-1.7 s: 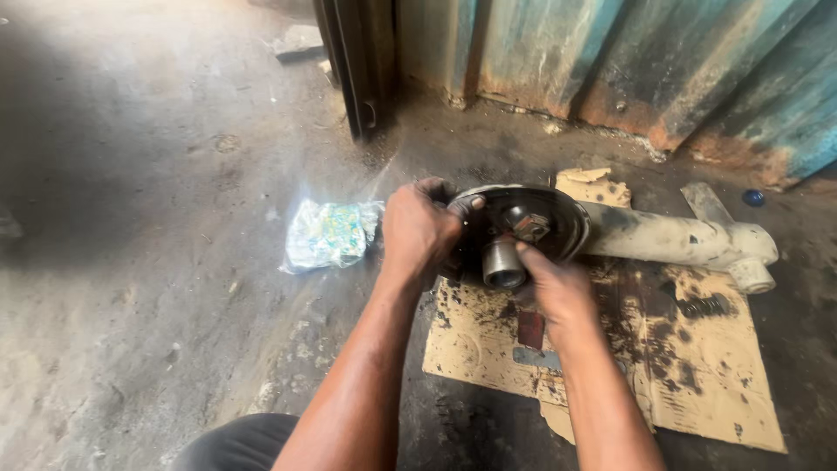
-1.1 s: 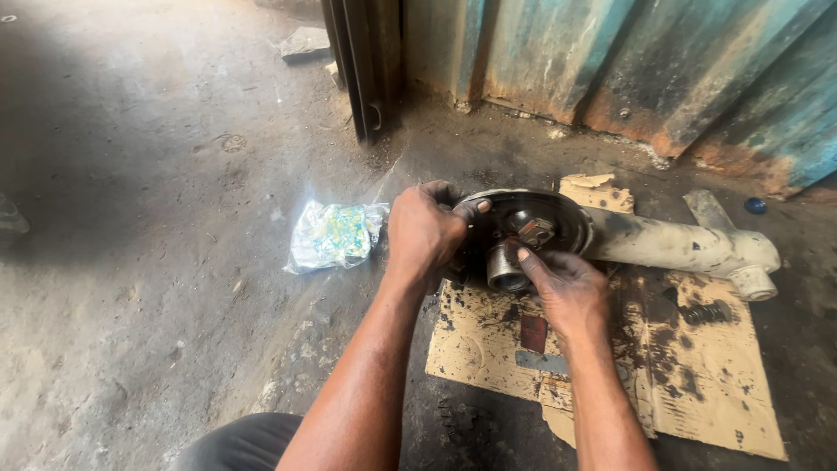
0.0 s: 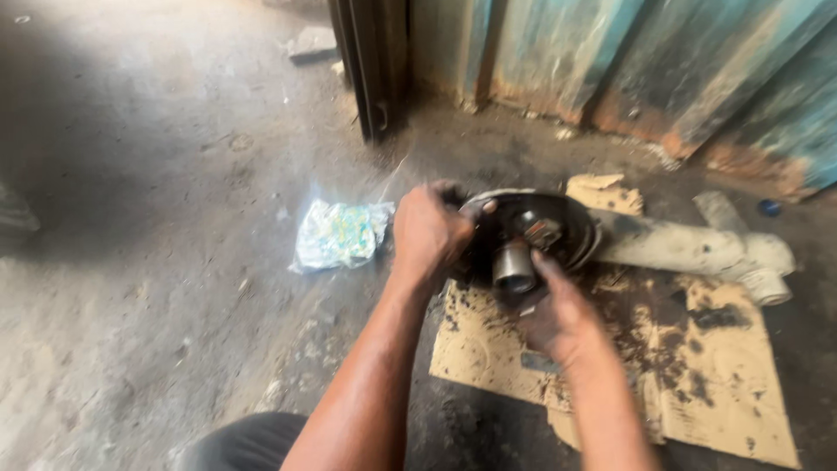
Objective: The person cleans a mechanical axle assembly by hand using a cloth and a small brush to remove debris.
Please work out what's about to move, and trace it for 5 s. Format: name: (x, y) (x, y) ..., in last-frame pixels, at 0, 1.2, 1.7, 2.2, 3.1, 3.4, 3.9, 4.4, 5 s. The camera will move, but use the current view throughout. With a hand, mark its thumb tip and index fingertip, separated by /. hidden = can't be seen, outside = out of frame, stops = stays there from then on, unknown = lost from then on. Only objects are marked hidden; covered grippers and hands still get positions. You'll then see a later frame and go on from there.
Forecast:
small green-handled screwdriver: hidden hidden hidden hidden hidden (609, 281) (551, 256) (572, 251) (545, 256)
right hand: (521, 254)/(509, 265) (512, 266)/(519, 278) (529, 252)/(524, 263) (524, 275)/(538, 288) (626, 287)/(650, 304) (600, 293)/(608, 263) (552, 264)/(552, 262) (560, 257)/(568, 255) (537, 262)/(547, 264)

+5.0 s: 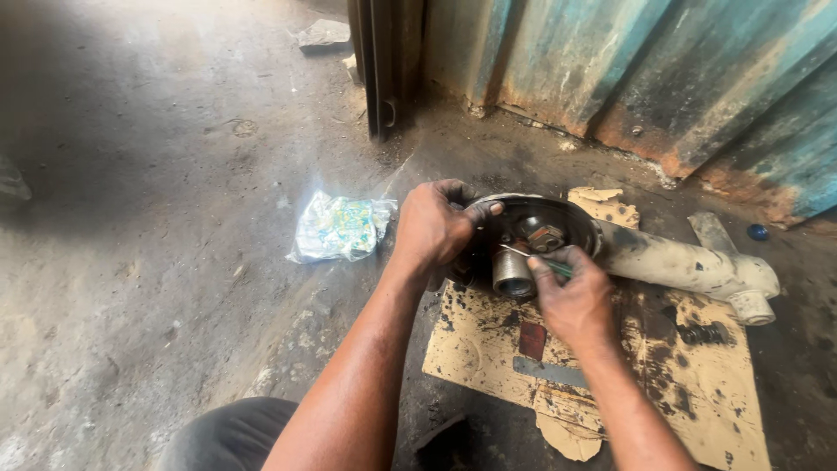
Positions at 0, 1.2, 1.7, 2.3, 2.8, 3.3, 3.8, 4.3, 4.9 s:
small green-handled screwdriver: (543, 262) (554, 260) (559, 262) (533, 267) (522, 268) (517, 275) (518, 275) (500, 388) (500, 388)
dark greasy rag: (445, 273) hidden hidden hidden hidden hidden hidden (446, 299) (525, 271)
left hand: (497, 208)/(479, 205) (495, 205)/(475, 205) (490, 208)/(473, 203) (494, 207)/(476, 204) (492, 206)/(474, 204) (496, 205)/(479, 203) (495, 205)/(476, 201) (508, 234)/(474, 220) (469, 263)/(457, 240)
right hand: (534, 267)/(544, 270) (544, 259)/(555, 255) (558, 265)/(560, 257) (533, 269)/(539, 260) (522, 261)/(528, 263) (512, 270)/(516, 268) (517, 273)/(526, 272) (471, 340)/(478, 309) (578, 264)/(582, 271)

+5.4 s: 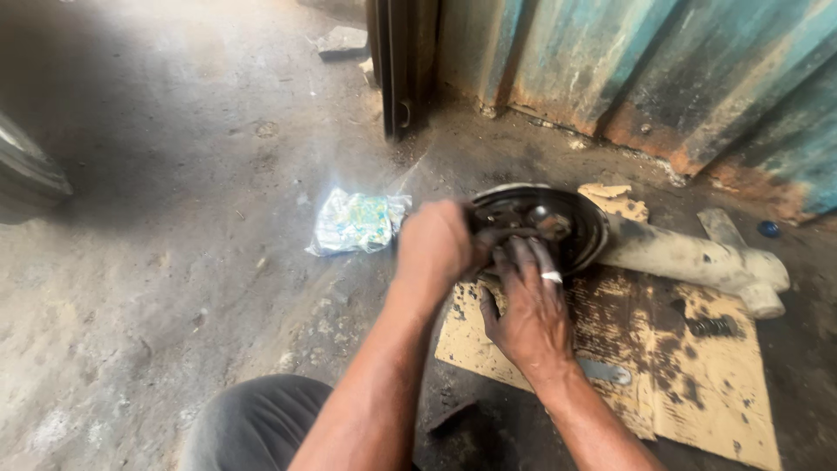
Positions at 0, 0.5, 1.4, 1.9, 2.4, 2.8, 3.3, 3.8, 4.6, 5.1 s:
dark greasy rag: (504, 249) (519, 244) (511, 239) (520, 248) (544, 322) (562, 254) (546, 309) (463, 333) (494, 322) (540, 290)
left hand: (486, 238)/(476, 229) (526, 252)/(524, 250) (512, 249)/(511, 260) (463, 203)/(449, 204) (492, 194)/(482, 188) (498, 196)/(491, 191) (472, 182)/(472, 195) (475, 188)/(470, 214) (474, 195)/(477, 213) (484, 197)/(488, 199)
right hand: (485, 291)/(505, 249) (530, 265)/(535, 261) (519, 275)/(530, 243) (505, 271)/(503, 256) (558, 279)/(550, 288) (518, 276)/(528, 252) (557, 263)/(551, 293) (480, 337)/(460, 327) (504, 317)/(515, 311) (562, 257)/(537, 264)

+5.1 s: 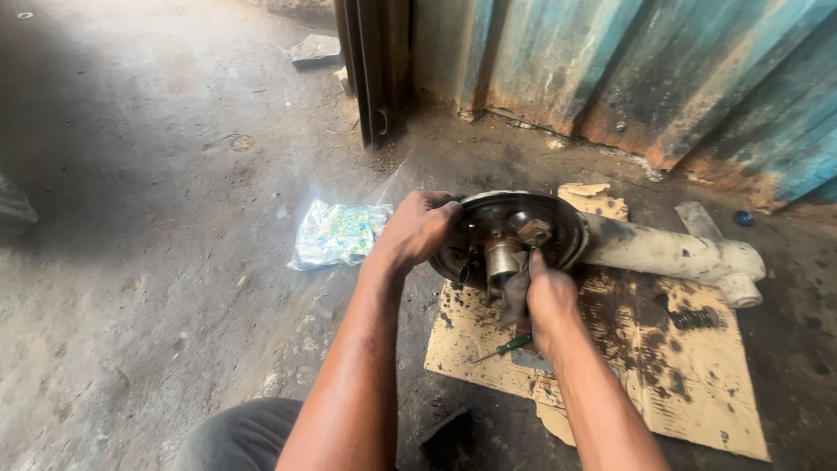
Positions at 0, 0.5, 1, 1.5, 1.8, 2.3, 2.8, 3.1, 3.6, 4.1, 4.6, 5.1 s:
dark greasy rag: (517, 293) (502, 303) (566, 371) (552, 363) (538, 358) stops
clear plastic bag: (339, 234) (339, 234) (339, 234) (337, 230) (397, 198) (400, 222) (398, 229) (393, 224) (291, 189) (316, 204) stops
white cloth with blue and yellow pattern: (343, 230) (343, 230) (343, 230) (341, 223) (396, 190) (401, 182) (389, 143) (368, 87) (488, 85) (570, 291) (512, 306) (461, 291)
left hand: (455, 205)/(461, 206) (465, 207)/(461, 206) (453, 203)/(457, 198) (350, 240)/(347, 236) (373, 169)/(365, 155) (418, 214)/(410, 166) (420, 195)/(410, 186) (407, 209)/(396, 188) (334, 176)/(313, 158) (548, 226)/(555, 191) (458, 192)/(465, 179) (458, 205)/(463, 203)
right hand: (537, 258)/(514, 266) (520, 258)/(490, 258) (567, 349)/(577, 350) (528, 338)/(536, 317) (502, 230)/(499, 216) (425, 148)/(420, 144) (421, 100)/(415, 111) (414, 17)/(408, 28) outside (677, 188)/(655, 188) (520, 295)/(523, 301) (500, 268)/(474, 262)

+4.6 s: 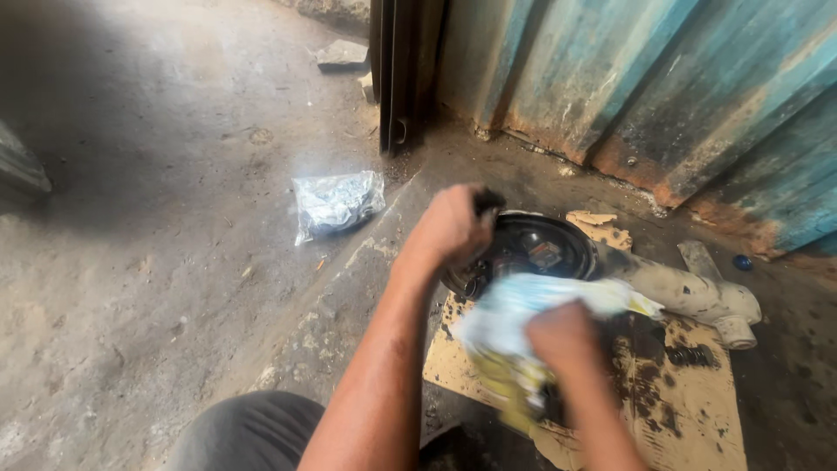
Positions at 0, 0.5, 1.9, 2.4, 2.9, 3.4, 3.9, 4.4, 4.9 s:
small green-handled screwdriver: (503, 363) (503, 363) (503, 363) (503, 363) (503, 363) (503, 363) (503, 363) (514, 349) (524, 335)
white cloth with blue and yellow pattern: (530, 327) (486, 307) (501, 314) (572, 416) (643, 252) (668, 275) (623, 259) (472, 175) (428, 272)
left hand: (489, 210)/(496, 198) (489, 223)/(492, 221) (497, 226)/(490, 223) (505, 228)/(505, 215) (625, 231)/(657, 253) (673, 292)/(651, 265) (604, 211)/(593, 222) (479, 95)/(462, 145) (465, 240)/(463, 213)
right hand: (534, 318)/(536, 323) (520, 289)/(493, 280) (495, 277)/(479, 281) (555, 377)/(569, 368) (626, 272)/(635, 255) (788, 244)/(613, 235) (660, 250)/(664, 234) (510, 373)/(504, 333) (517, 347)/(517, 339)

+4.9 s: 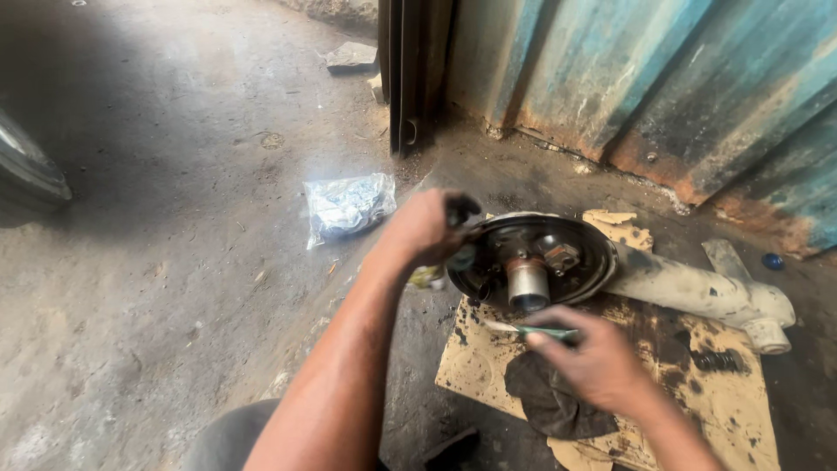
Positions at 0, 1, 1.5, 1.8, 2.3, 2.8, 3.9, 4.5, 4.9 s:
dark greasy rag: (556, 396) (603, 336) (534, 257) (532, 227) (524, 230) (533, 249) (570, 276) (583, 276) (600, 254)
white cloth with blue and yellow pattern: (434, 268) (460, 255) (455, 252) (453, 253) (457, 255) (466, 255) (461, 262) (466, 260) (456, 264)
left hand: (475, 234)/(473, 206) (507, 216)/(497, 200) (500, 217)/(495, 202) (504, 204)/(495, 197) (506, 202)/(496, 198) (512, 203)/(499, 202) (508, 207)/(497, 200) (511, 210)/(501, 204) (510, 208)/(498, 198)
right hand: (531, 346)/(531, 336) (640, 307)/(635, 309) (582, 262)/(580, 249) (503, 251)/(504, 244) (499, 248)/(501, 239) (526, 246)/(548, 252) (598, 246)/(595, 254) (617, 262)/(613, 262) (584, 259)/(587, 239)

